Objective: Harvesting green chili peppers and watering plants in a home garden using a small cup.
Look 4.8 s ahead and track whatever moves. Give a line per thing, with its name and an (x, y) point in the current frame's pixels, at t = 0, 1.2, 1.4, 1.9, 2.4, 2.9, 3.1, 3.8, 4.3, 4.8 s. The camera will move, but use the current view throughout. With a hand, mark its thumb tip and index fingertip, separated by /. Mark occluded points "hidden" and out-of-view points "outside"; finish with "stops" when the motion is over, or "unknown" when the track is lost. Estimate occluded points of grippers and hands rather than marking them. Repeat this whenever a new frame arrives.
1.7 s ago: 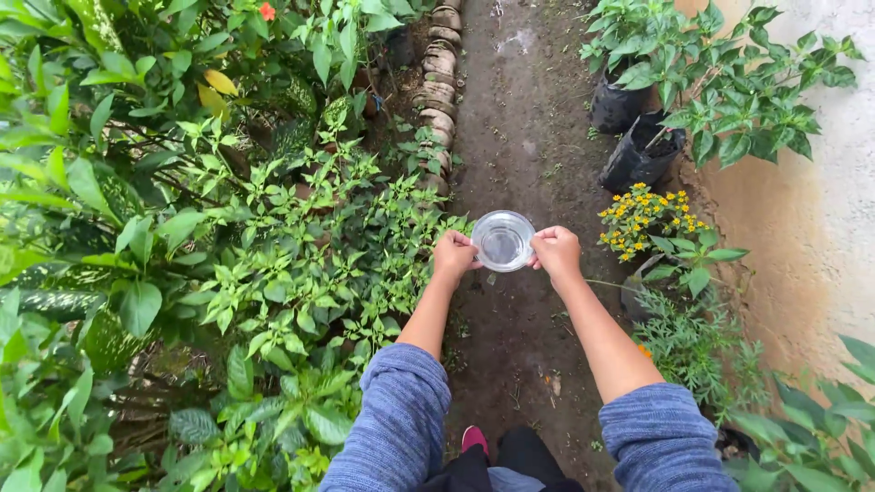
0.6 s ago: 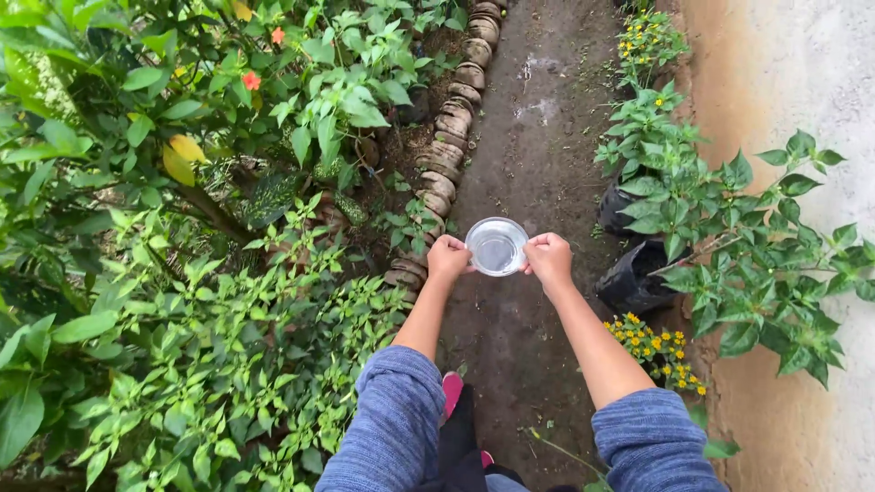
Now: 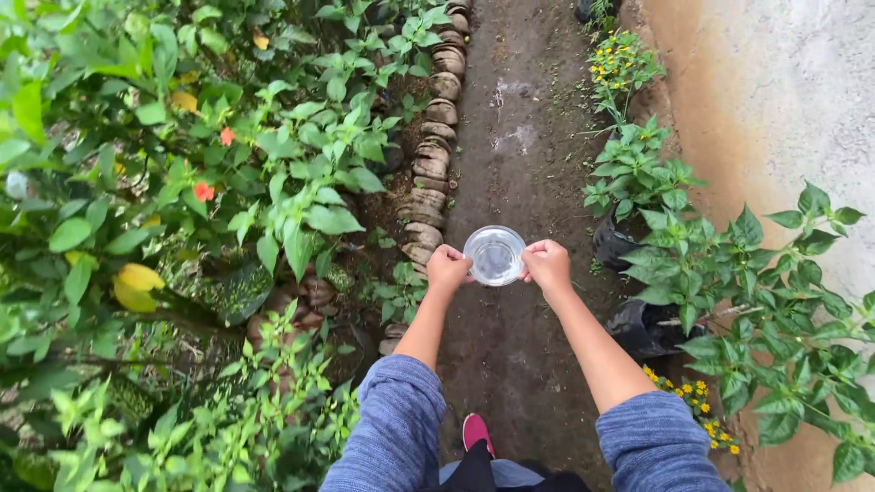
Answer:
small clear plastic cup: (495, 256) (480, 193) (481, 187) (476, 186) (467, 197) (471, 245) (474, 262) (438, 342) (420, 357) (404, 347)
left hand: (470, 260)/(461, 259) (460, 200)/(451, 200) (460, 195)/(453, 193) (456, 189)/(449, 188) (450, 202)/(444, 201) (442, 254)/(445, 250) (447, 280)/(442, 269) (362, 332)/(368, 310) (358, 333)/(358, 313) (360, 330)/(355, 312)
right hand: (523, 253)/(526, 252) (505, 187)/(507, 186) (506, 183)/(507, 182) (498, 184)/(500, 182) (488, 192)/(490, 191) (492, 239)/(493, 237) (494, 258)/(496, 256) (458, 338)/(459, 335) (439, 355)/(440, 350) (422, 343)/(421, 338)

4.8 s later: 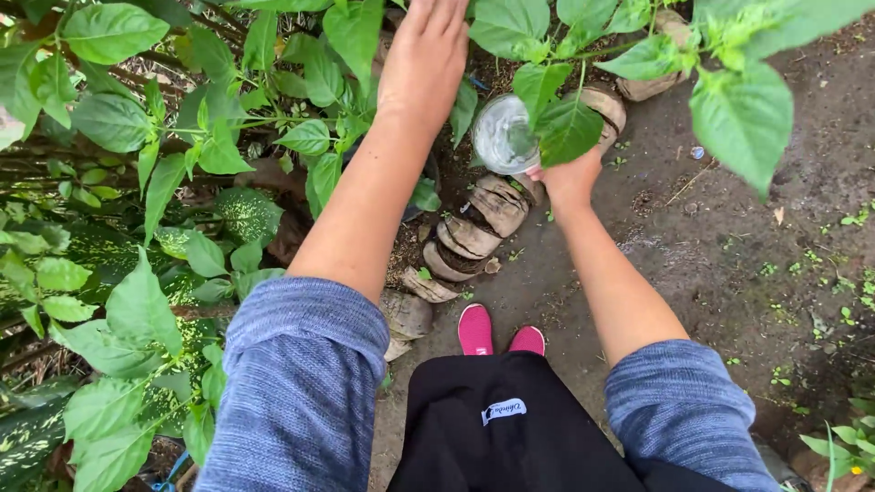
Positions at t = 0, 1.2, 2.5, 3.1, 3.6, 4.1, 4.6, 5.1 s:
small clear plastic cup: (510, 135) (540, 106) (524, 106) (557, 72) (547, 69) (543, 42) (587, 75) (627, 106)
left hand: (447, 59)/(456, 9) (439, 66)/(441, 20) (444, 56)/outside (444, 54)/outside (445, 55)/outside (443, 57)/outside (441, 56)/outside (449, 94)/(474, 48)
right hand: (545, 146)/(548, 137) (578, 115)/(591, 107) (549, 106)/(558, 93) (580, 79)/(601, 82) (567, 76)/(586, 73) (565, 57)/(578, 48) (583, 39)/(591, 27) (675, 129)/(678, 132)

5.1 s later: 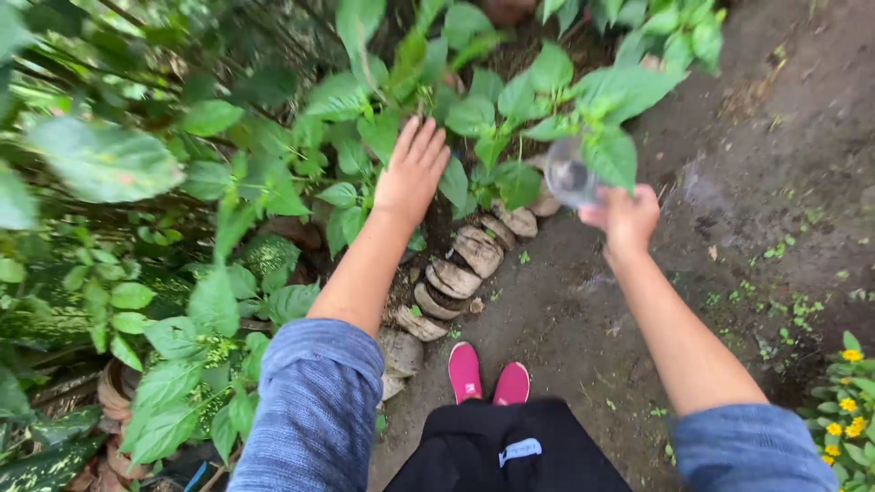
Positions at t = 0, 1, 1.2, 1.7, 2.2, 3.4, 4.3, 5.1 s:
small clear plastic cup: (574, 172) (583, 48) (517, 40) (378, 63) (284, 211) outside outside outside
left hand: (429, 177)/(445, 143) (519, 15)/(521, 17) (476, 46)/(469, 24) (340, 91)/(331, 78) (272, 253)/(263, 244) outside outside outside
right hand: (614, 187)/(617, 189) (646, 17)/(657, 13) outside outside (246, 155)/(258, 156) outside outside outside

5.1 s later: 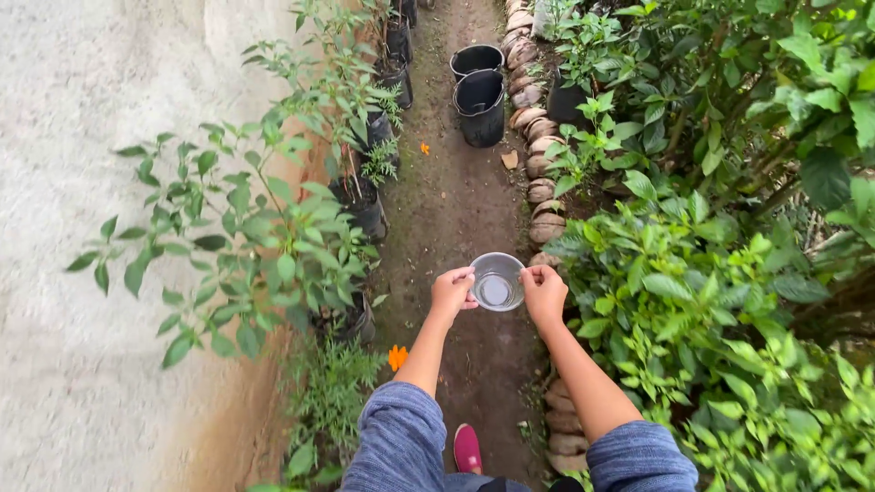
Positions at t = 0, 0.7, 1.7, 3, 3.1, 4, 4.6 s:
small clear plastic cup: (496, 282) (466, 181) (470, 49) (460, 9) (460, 8) (443, 27) (445, 15)
black bucket with chipped rim: (480, 108) (480, 108) (480, 108) (480, 108) (480, 108) (480, 108) (465, 118)
left hand: (473, 276)/(475, 269) (445, 178)/(447, 173) (453, 49)/(454, 49) (446, 9)/(447, 10) (446, 6)/(447, 7) (431, 25)/(430, 26) (435, 14)/(436, 5)
right hand: (523, 268)/(524, 272) (490, 166)/(492, 171) (489, 31)/(490, 37) (476, 1)/(477, 1) outside/(478, 1) (466, 38)/(483, 37) (480, 45)/(490, 47)

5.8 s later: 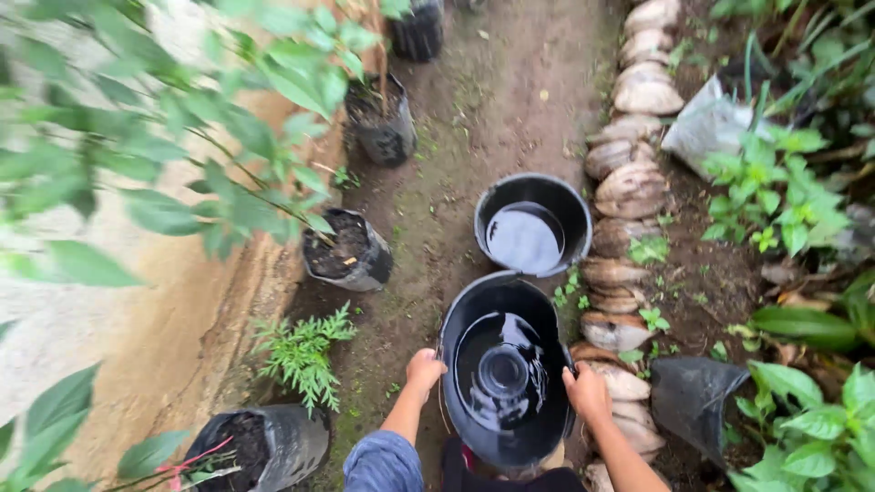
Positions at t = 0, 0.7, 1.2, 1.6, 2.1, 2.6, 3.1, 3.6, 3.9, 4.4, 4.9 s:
small clear plastic cup: (503, 372) (414, 378) outside outside outside outside outside outside outside outside outside
black bucket with chipped rim: (505, 370) (422, 373) outside outside outside outside outside outside outside outside outside
left hand: (447, 369)/(443, 357) (347, 440)/(342, 444) outside outside outside outside outside outside outside outside outside
right hand: (564, 371)/(574, 367) (464, 353)/(482, 343) outside/(335, 467) outside outside outside outside outside outside outside outside

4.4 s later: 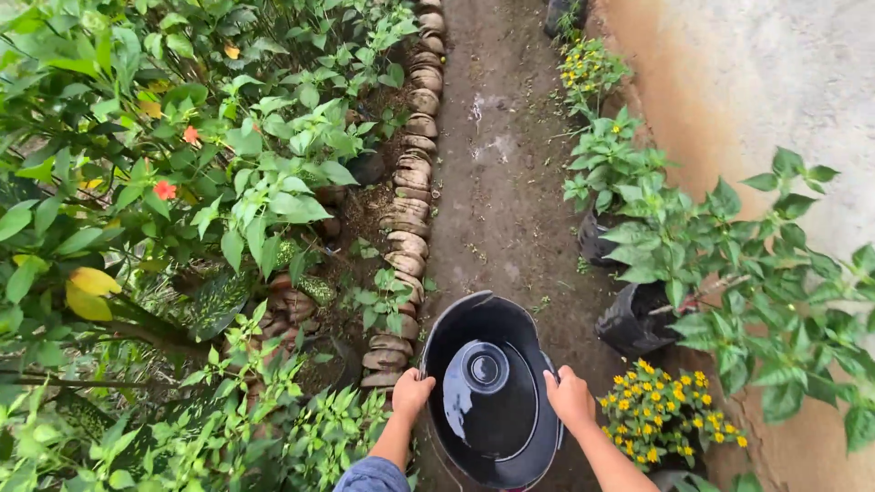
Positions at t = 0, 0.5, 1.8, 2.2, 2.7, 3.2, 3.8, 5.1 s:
small clear plastic cup: (484, 368) (473, 334) (465, 331) (466, 335) (466, 335) (465, 333) (471, 361) (472, 285)
black bucket with chipped rim: (491, 391) (480, 355) (472, 355) (474, 361) (480, 361) (481, 356) (481, 348) (460, 349)
left hand: (433, 382)/(427, 385) (428, 354)/(422, 355) (426, 352)/(420, 352) (430, 362)/(426, 354) (429, 361)/(419, 354) (431, 358)/(417, 354) (431, 348)/(421, 345) (453, 283)/(452, 279)
right hand: (547, 373)/(561, 382) (527, 336)/(539, 340) (515, 340)/(525, 346) (512, 347)/(522, 353) (477, 345)/(478, 357) (478, 336)/(481, 336) (482, 371)/(486, 369) (499, 288)/(502, 287)

